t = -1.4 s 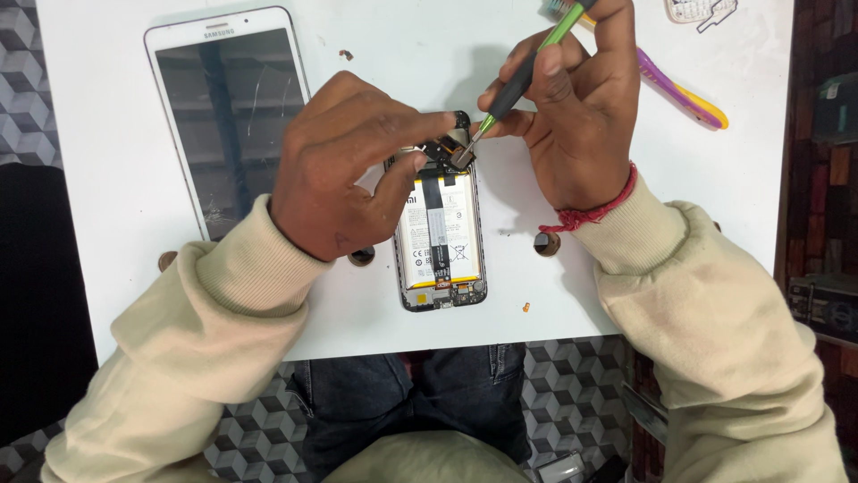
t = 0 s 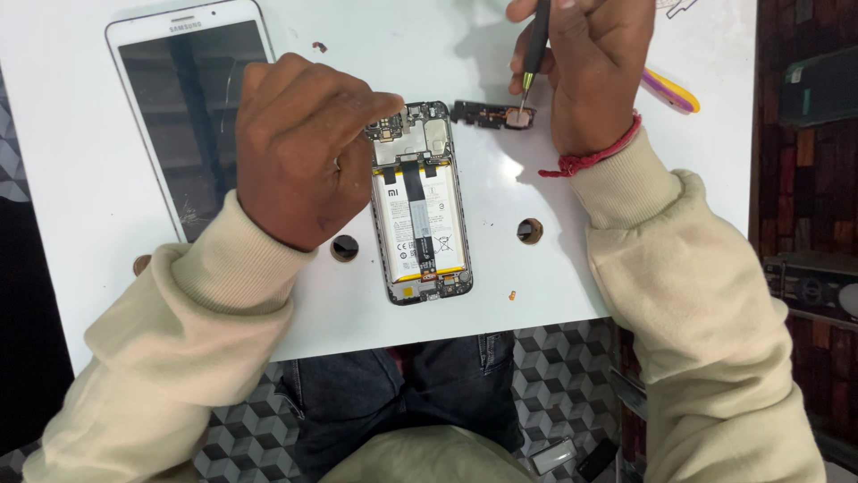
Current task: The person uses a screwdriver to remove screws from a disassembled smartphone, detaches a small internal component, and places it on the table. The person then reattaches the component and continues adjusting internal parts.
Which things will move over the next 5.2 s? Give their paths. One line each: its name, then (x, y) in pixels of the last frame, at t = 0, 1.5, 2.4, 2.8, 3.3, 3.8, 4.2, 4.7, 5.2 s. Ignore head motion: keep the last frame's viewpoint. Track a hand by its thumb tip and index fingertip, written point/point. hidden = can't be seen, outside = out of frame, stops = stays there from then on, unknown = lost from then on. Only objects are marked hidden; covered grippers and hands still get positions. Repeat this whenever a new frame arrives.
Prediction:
green and black screwdriver: (536, 43) (503, 84) (526, 62) (524, 125) (478, 176) (454, 209) (450, 220) stops
black speaker module: (493, 115) (432, 155) (466, 50) (472, 117) (423, 194) (416, 233) (416, 243) stops
opened smartphone: (418, 201) (420, 205) (418, 205) (417, 206) (397, 162) stops
left hand: (334, 120)/(388, 109) (429, 181)/(416, 132) (392, 129)/(388, 123) (434, 220)/(433, 148) (395, 129)/(369, 65) (392, 147)/(385, 115) stops
right hand: outside/(552, 3) (527, 67)/(514, 48) (517, 71)/(504, 54) (474, 118)/(489, 111) (448, 203)/(450, 184) (447, 243)/(437, 208) (448, 240)/(440, 217) (452, 234)/(449, 220) (458, 236)/(442, 218)

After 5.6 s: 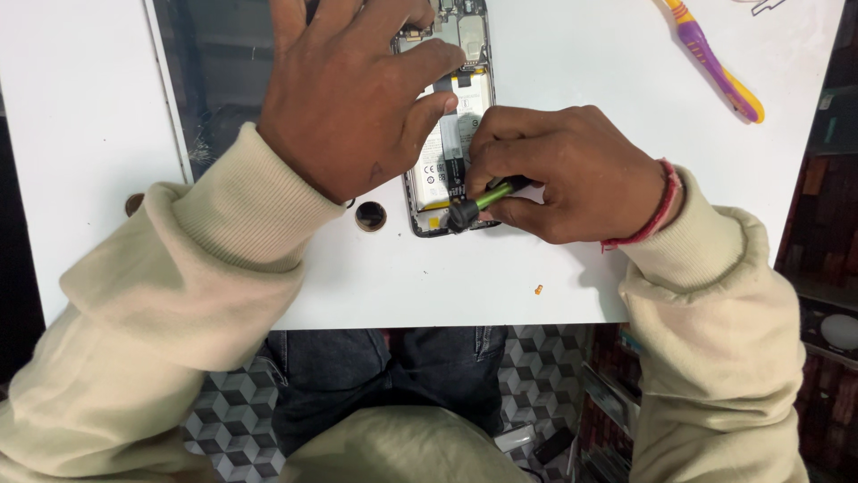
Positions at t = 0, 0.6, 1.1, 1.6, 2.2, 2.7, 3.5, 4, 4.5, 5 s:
green and black screwdriver: (496, 196) (472, 183) (584, 88) (589, 110) stops
black speaker module: (452, 220) (463, 211) (506, 149) (557, 74) stops
left hand: (437, 101)/(441, 71) (435, 97)/(440, 68) (443, 103)/(448, 73) (441, 102)/(445, 74) (442, 103)/(442, 75) (440, 105)/(439, 74) (441, 106)/(442, 71) (442, 105)/(443, 70) (433, 105)/(441, 71) (448, 107)/(460, 86)
right hand: (489, 218)/(477, 190) (498, 202)/(477, 182) (550, 100)/(572, 83) (502, 198)/(513, 187) (490, 212)/(502, 199) (496, 215)/(503, 202) (487, 214)/(505, 197) (484, 214)/(503, 198) (486, 213)/(487, 202) (471, 210)/(503, 201)

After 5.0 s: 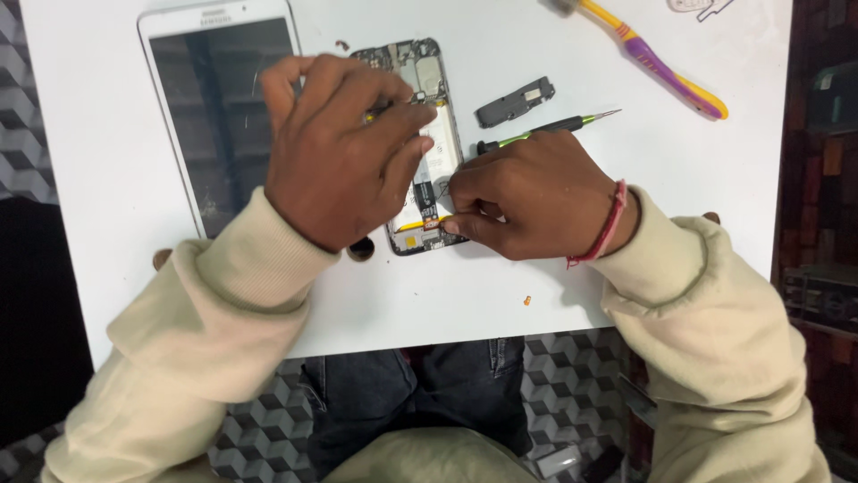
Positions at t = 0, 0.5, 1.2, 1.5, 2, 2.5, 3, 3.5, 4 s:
opened smartphone: (413, 148) (418, 136) (416, 138) (418, 139) (417, 131) (419, 129) (406, 136) stops
left hand: (416, 142)/(423, 124) (438, 224)/(444, 226) (436, 229)/(439, 233) (413, 245)/(442, 236) (430, 240)/(418, 239) (439, 227)/(421, 237) (423, 229)/(430, 226) (435, 217)/(434, 217) (432, 222)/(430, 221)
right hand: (451, 227)/(480, 217) (472, 152)/(514, 162) (483, 109)/(503, 105) (477, 106)/(502, 103) (477, 106)/(504, 105) (474, 108)/(497, 104) (475, 116)/(493, 117) stops

